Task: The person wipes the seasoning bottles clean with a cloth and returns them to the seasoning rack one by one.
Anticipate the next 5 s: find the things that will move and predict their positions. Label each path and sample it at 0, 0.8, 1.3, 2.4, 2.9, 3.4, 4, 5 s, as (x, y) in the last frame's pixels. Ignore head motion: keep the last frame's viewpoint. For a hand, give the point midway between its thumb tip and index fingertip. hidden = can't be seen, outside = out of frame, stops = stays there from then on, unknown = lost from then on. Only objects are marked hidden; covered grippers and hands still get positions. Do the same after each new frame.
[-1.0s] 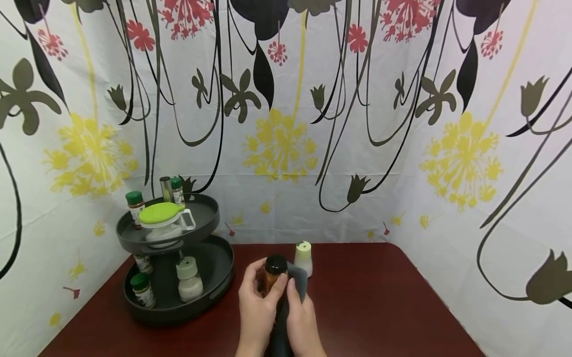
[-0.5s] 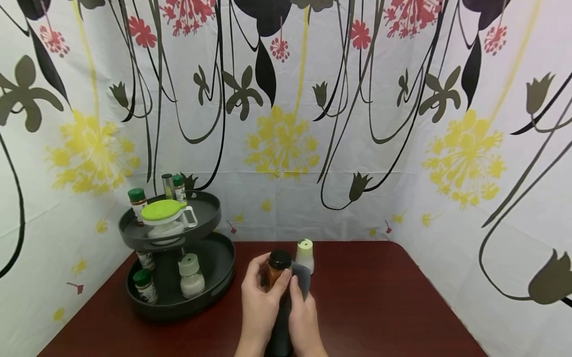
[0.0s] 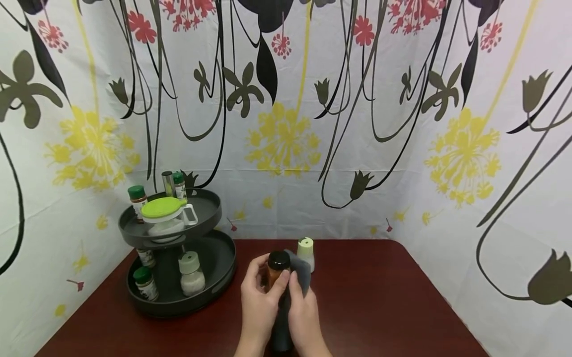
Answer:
right hand: (295, 266) (298, 268) (296, 274) (297, 268) (302, 266) (298, 263) (303, 262) (308, 262)

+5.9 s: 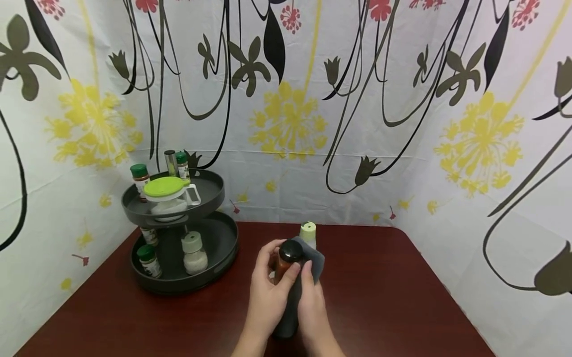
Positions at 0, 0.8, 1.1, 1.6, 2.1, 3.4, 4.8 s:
dark gray cleaning cloth: (294, 288) (298, 274) (294, 286) (293, 288) (295, 285) (291, 289) (300, 277)

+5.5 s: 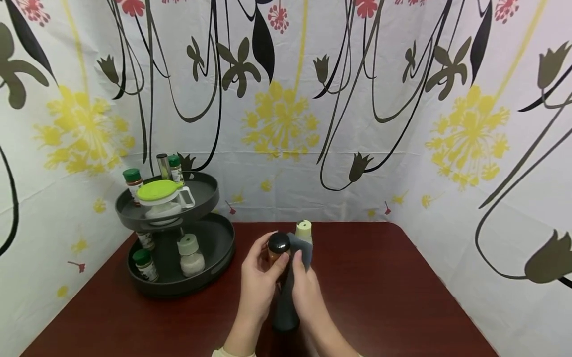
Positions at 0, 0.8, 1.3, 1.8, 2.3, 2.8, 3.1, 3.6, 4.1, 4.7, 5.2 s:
orange spice jar with black cap: (277, 252) (266, 241) (266, 249) (267, 254) (259, 253) (264, 248) (267, 249) (260, 249) (262, 245) (281, 247) (279, 250)
dark gray cleaning cloth: (288, 284) (284, 267) (289, 282) (292, 287) (286, 294) (294, 287) (293, 287) (287, 290) (290, 289) (309, 276) (302, 277)
left hand: (288, 243) (273, 229) (273, 236) (275, 242) (267, 240) (272, 238) (277, 239) (269, 239) (273, 237) (290, 238) (286, 238)
right hand: (299, 243) (294, 239) (296, 244) (301, 245) (295, 253) (307, 245) (304, 243) (299, 248) (301, 246) (318, 241) (311, 237)

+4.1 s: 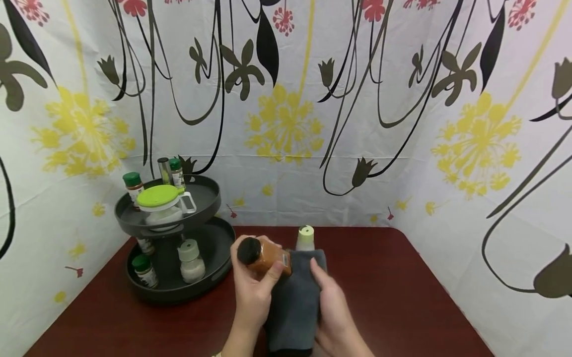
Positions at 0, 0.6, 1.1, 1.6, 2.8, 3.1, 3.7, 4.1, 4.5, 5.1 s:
orange spice jar with black cap: (265, 256) (286, 260) (283, 264) (285, 264) (272, 266) (272, 266) (274, 264) (273, 263) (256, 243) (225, 234)
dark gray cleaning cloth: (294, 300) (313, 287) (305, 288) (305, 288) (308, 287) (297, 302) (306, 294) (303, 299) (295, 309) (305, 303)
left hand: (277, 248) (294, 248) (291, 249) (289, 249) (281, 252) (280, 252) (283, 254) (283, 252) (264, 231) (229, 225)
right hand: (305, 257) (322, 250) (315, 247) (313, 248) (312, 250) (307, 258) (310, 257) (311, 258) (308, 269) (321, 265)

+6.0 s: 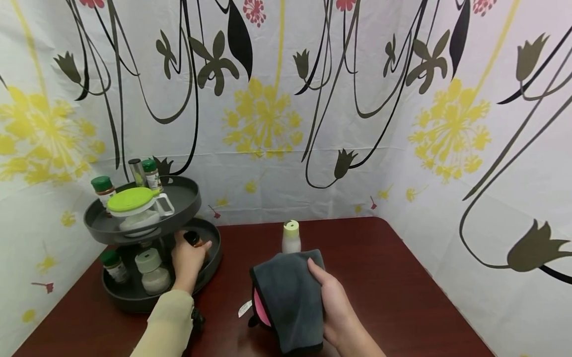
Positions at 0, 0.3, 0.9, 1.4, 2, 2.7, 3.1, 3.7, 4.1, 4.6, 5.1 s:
orange spice jar with black cap: (195, 243) (191, 244) (186, 259) stops
dark gray cleaning cloth: (289, 298) (288, 300) (307, 300) (311, 298) (323, 288) (296, 261) (291, 260) (284, 258) (281, 261) (289, 267) (287, 265)
white shaker with pale yellow-green cap: (291, 237) (291, 237) (291, 237) (291, 238) (275, 225) (276, 291) (266, 281) (263, 287) (259, 288) (267, 283) (265, 282)
left hand: (202, 235) (203, 235) (291, 228) (298, 235) (279, 219) (287, 264) stops
right hand: (304, 259) (305, 260) (326, 262) (333, 261) (348, 253) (298, 246) unknown

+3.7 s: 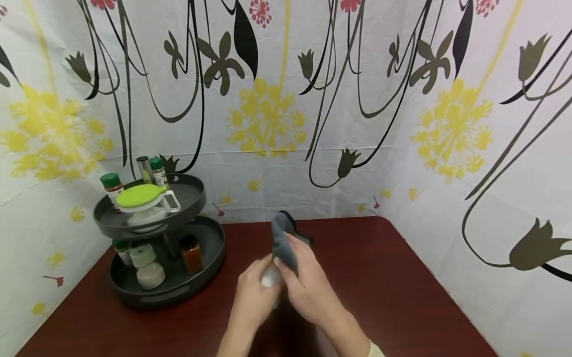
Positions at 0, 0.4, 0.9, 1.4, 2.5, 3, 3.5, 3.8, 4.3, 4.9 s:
dark gray cleaning cloth: (288, 254) (285, 257) (293, 262) (291, 260) (279, 280) (277, 286) (282, 284) (288, 269) (290, 267) (284, 276)
white shaker with pale yellow-green cap: (272, 275) (269, 276) (273, 272) (271, 271) (260, 250) (260, 251) (265, 250) (269, 249) (271, 250) (263, 250)
left hand: (288, 264) (286, 266) (290, 266) (288, 262) (268, 238) (267, 238) (274, 237) stops
right hand: (283, 245) (284, 251) (286, 252) (285, 259) (286, 254) (283, 253) (289, 249) (295, 241) (296, 239) (293, 243)

